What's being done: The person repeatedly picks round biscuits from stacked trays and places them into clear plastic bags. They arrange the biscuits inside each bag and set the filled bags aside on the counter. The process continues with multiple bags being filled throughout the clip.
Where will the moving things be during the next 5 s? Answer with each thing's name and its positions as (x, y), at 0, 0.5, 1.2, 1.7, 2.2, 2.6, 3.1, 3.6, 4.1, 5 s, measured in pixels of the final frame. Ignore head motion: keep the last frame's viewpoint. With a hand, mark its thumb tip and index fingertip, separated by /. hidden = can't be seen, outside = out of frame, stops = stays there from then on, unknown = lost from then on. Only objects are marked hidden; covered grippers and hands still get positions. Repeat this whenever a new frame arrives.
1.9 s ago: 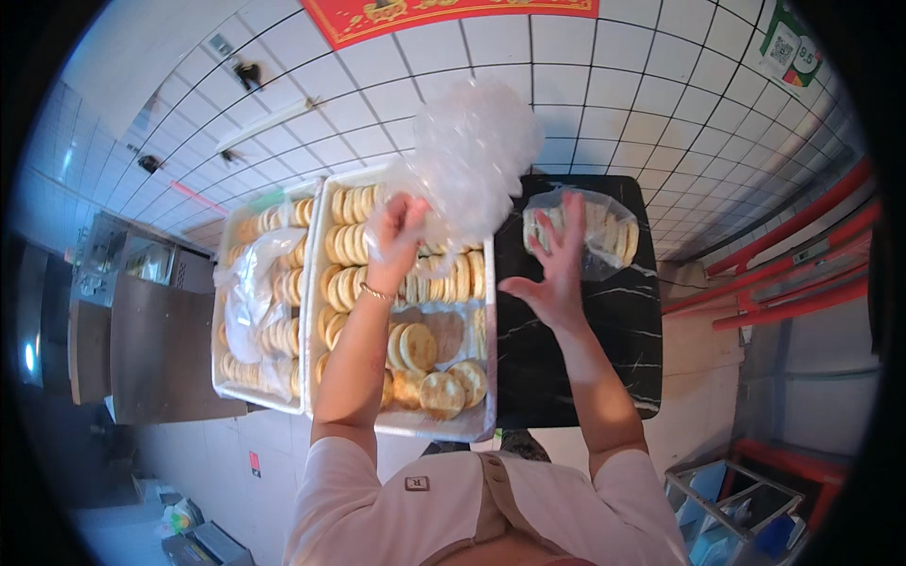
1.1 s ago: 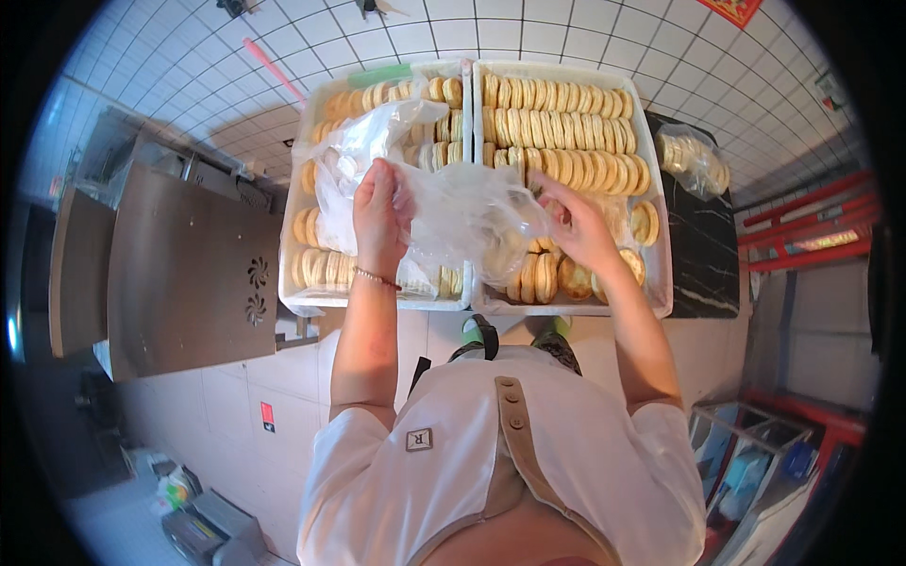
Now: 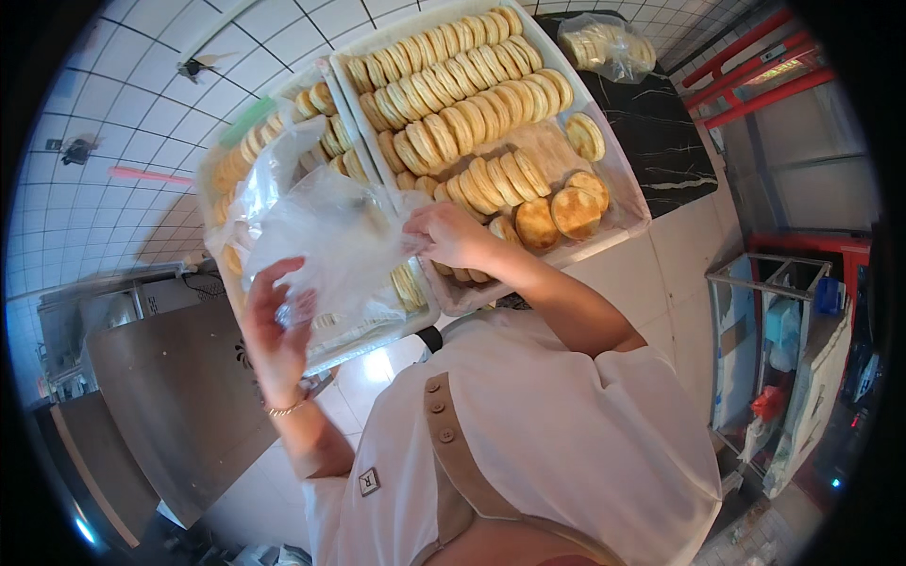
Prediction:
clear plastic bag: (337, 248) (368, 277) (359, 207) (377, 242) (385, 251) (377, 225) (293, 201) (303, 266) (328, 255) (293, 300)
stack of round biscuits: (507, 180) (507, 180) (495, 176) (506, 159) (513, 158) (526, 178) (359, 139) (348, 260) (338, 244) (307, 268)
small stack of round biscuits: (460, 195) (460, 195) (460, 195) (460, 195) (460, 195) (460, 195) (460, 195) (460, 195) (442, 188) (299, 320)
left hand: (306, 295)/(297, 274) (281, 319)/(295, 317) (262, 280)/(263, 226) (279, 282)/(290, 237) (326, 289)/(293, 235) (341, 217)/(331, 173) (296, 347)/(269, 319) (160, 236)/(173, 212) (174, 342)/(182, 274) (254, 486)/(227, 332)
right hand: (410, 261)/(403, 236) (465, 270)/(463, 249) (484, 192)/(497, 151) (496, 183)/(502, 142) (515, 179)/(518, 140) (585, 188)/(537, 144) (381, 155)/(368, 151) (355, 269)/(342, 236) (449, 211)/(450, 173) (297, 332)/(283, 298)

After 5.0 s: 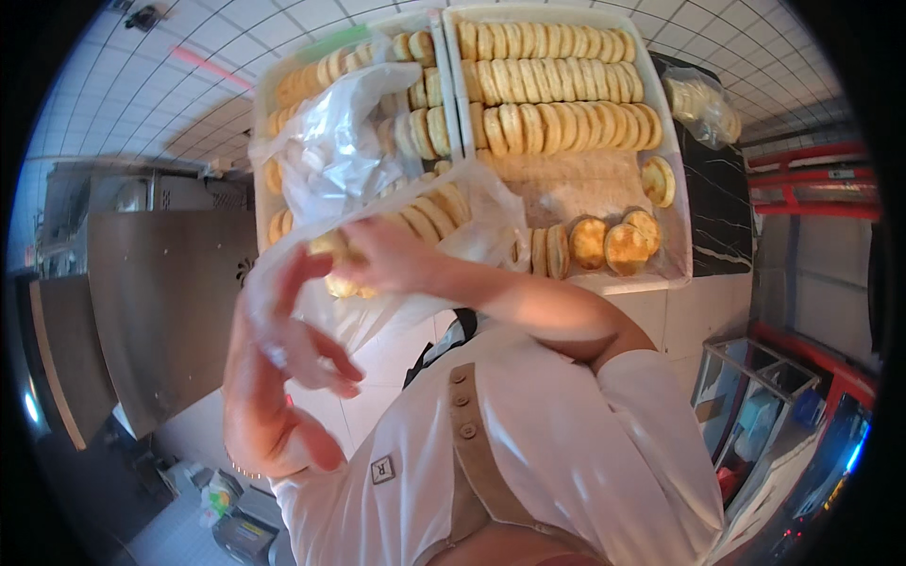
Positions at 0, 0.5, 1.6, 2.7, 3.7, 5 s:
clear plastic bag: (411, 248) (385, 219) (335, 225) (343, 224) (281, 273) (345, 277)
stack of round biscuits: (429, 216) (421, 197) (330, 209) (347, 210) hidden (286, 297)
small stack of round biscuits: (344, 262) (360, 214) (288, 266) (303, 242) hidden (263, 313)
round biscuit: (491, 171) (486, 172) (347, 269) (292, 261) hidden (273, 314)
round biscuit: hidden (496, 122) (496, 122) (527, 115) (317, 269) (220, 349)
left hand: (318, 471)/(287, 257) (146, 340)/(190, 174) (218, 426)/(289, 246) (218, 376)/(260, 252) (432, 359)/(337, 196) (200, 403)/(226, 320)
right hand: (337, 274)/(330, 233) (483, 172)/(498, 160) (342, 252)/(325, 224) (535, 112)/(541, 84) (346, 270)/(325, 230) (453, 214)/(418, 214)

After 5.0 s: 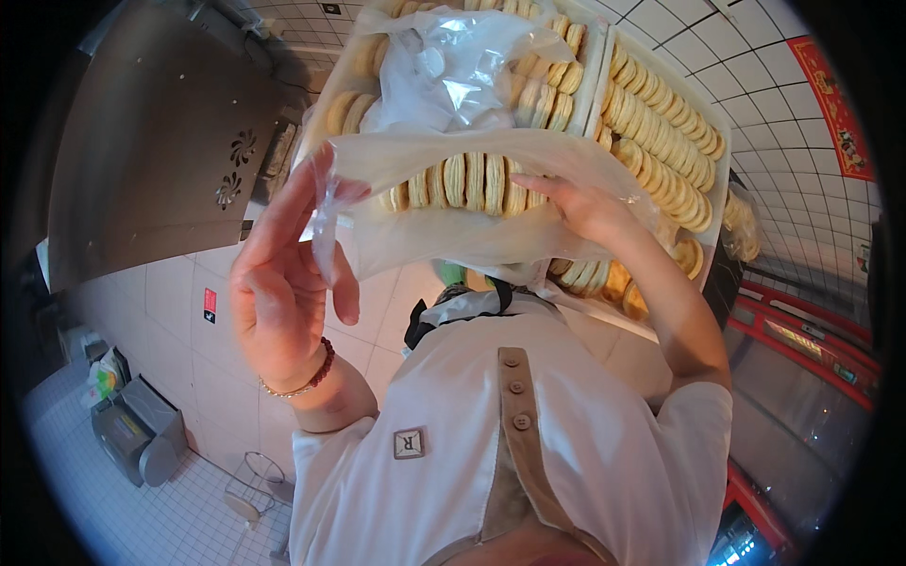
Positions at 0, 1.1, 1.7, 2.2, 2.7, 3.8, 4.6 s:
clear plastic bag: (474, 198) (547, 199) (824, 346) (782, 298) (764, 285) (753, 281) (748, 273)
stack of round biscuits: (493, 184) (570, 202) (811, 357) (775, 302) hidden hidden hidden
small stack of round biscuits: (436, 184) (502, 194) (812, 356) (770, 286) hidden hidden hidden
left hand: (225, 283)/(312, 165) (299, 238)/(308, 161) unknown
right hand: (554, 196)/(522, 176) (615, 255)/(643, 236) (866, 353)/(867, 342) (788, 290)/(800, 278) (768, 264)/(760, 260) (768, 255)/(755, 250) (745, 271)/(749, 269)

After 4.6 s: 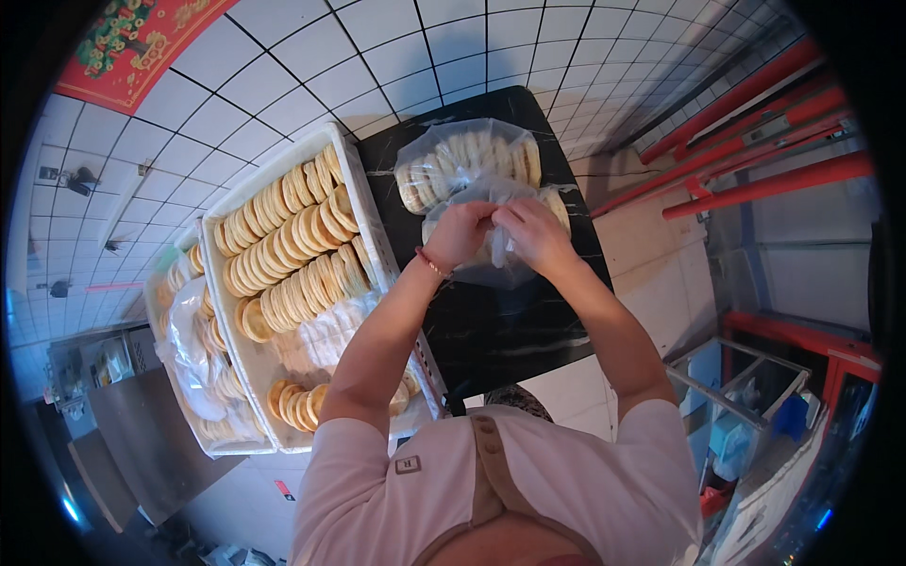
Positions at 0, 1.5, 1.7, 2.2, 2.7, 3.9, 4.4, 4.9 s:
clear plastic bag: (495, 238) (493, 183) (469, 184) stops
clear plastic bag: hidden hidden hidden (192, 344) (186, 396) (181, 405) (204, 431) (210, 435)
left hand: (492, 224)/(501, 212) (493, 182)/(498, 175) (372, 200)/(370, 191) (195, 354)/(191, 352) (160, 401)/(163, 400) (165, 400)/(169, 399) (176, 407)/(181, 409) (192, 410)/(193, 411)
right hand: (506, 228)/(503, 223) (512, 186)/(496, 173) (516, 199)/(517, 193) (422, 292)/(429, 267) (199, 379)/(182, 367) (191, 378)/(169, 374) (193, 412)/(194, 404) (194, 416)/(195, 412)

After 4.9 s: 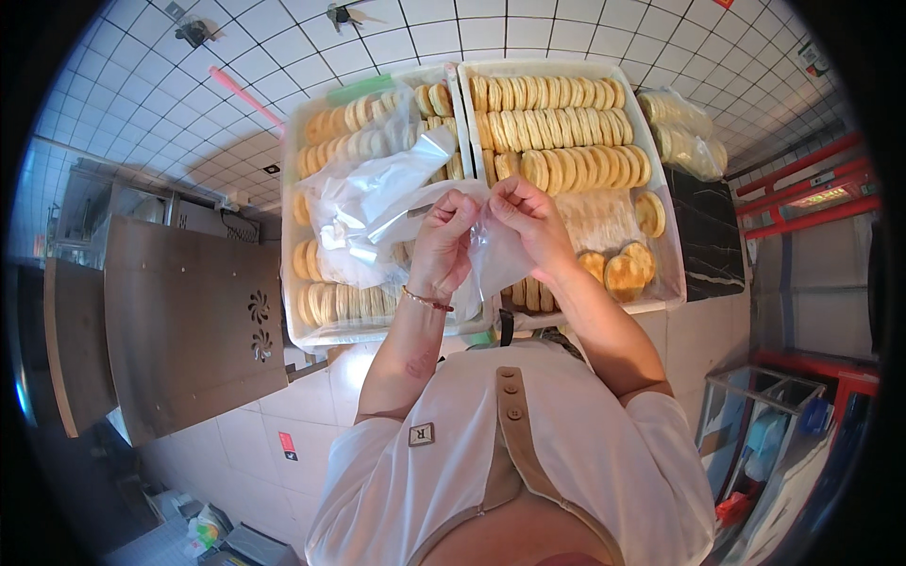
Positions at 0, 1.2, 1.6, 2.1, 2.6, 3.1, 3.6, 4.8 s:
clear plastic bag: (484, 248) (473, 236) (442, 250) (523, 238) (566, 245) (570, 230) (564, 232) (553, 224)
stack of round biscuits: (626, 166) (626, 166) (626, 166) (626, 166) (626, 166) (611, 168) (603, 170) (557, 240)
left hand: (470, 201)/(467, 205) (436, 210)/(449, 201) (368, 195)/(373, 200) (427, 208)/(437, 195) (496, 233)/(502, 221) (521, 238)/(527, 229) (514, 239)/(518, 228) (570, 265)/(596, 225)
right hand: (491, 202)/(492, 199) (509, 191)/(505, 189) (553, 237)/(562, 220) (618, 268)/(603, 247) (637, 213)/(634, 196) (593, 167)/(607, 150) (598, 168)/(608, 151) (589, 233)/(566, 223)

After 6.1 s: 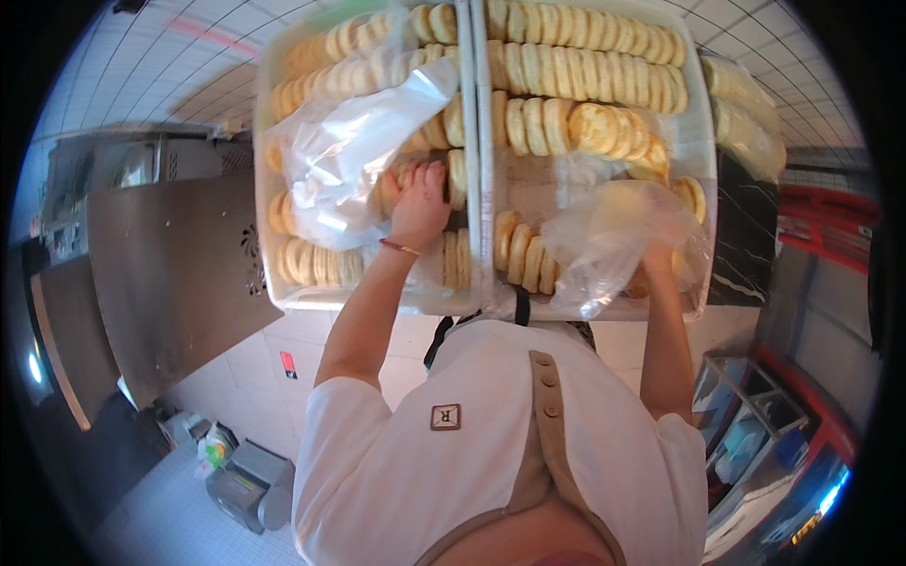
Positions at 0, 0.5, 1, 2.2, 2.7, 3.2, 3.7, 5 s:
clear plastic bag: (616, 241) (656, 234) (607, 244) (657, 230) (623, 220) (654, 239) (631, 230) (630, 234)
stack of round biscuits: (627, 219) (660, 219) hidden hidden hidden hidden (693, 247) hidden
small stack of round biscuits: (609, 132) (609, 132) (588, 125) (581, 203) (596, 210) (620, 221) (663, 244) (684, 247)
round biscuit: (558, 126) (558, 126) (558, 126) (558, 126) (544, 125) (625, 233) (605, 228) (619, 224)
left hand: (440, 203)/(435, 162) (599, 262)/(628, 222) (526, 269)/(544, 241) (629, 305)/(669, 284) (524, 266)/(542, 223) (616, 271)/(636, 208) (499, 265)/(546, 151) (555, 323)/(580, 165)
right hand: (633, 218)/(645, 196) (672, 146)/(674, 141) (573, 115)/(609, 101) (593, 201)/(594, 194) (555, 116)/(566, 102) (658, 216)/(648, 189) (673, 224)/(669, 206) (606, 215)/(587, 198)

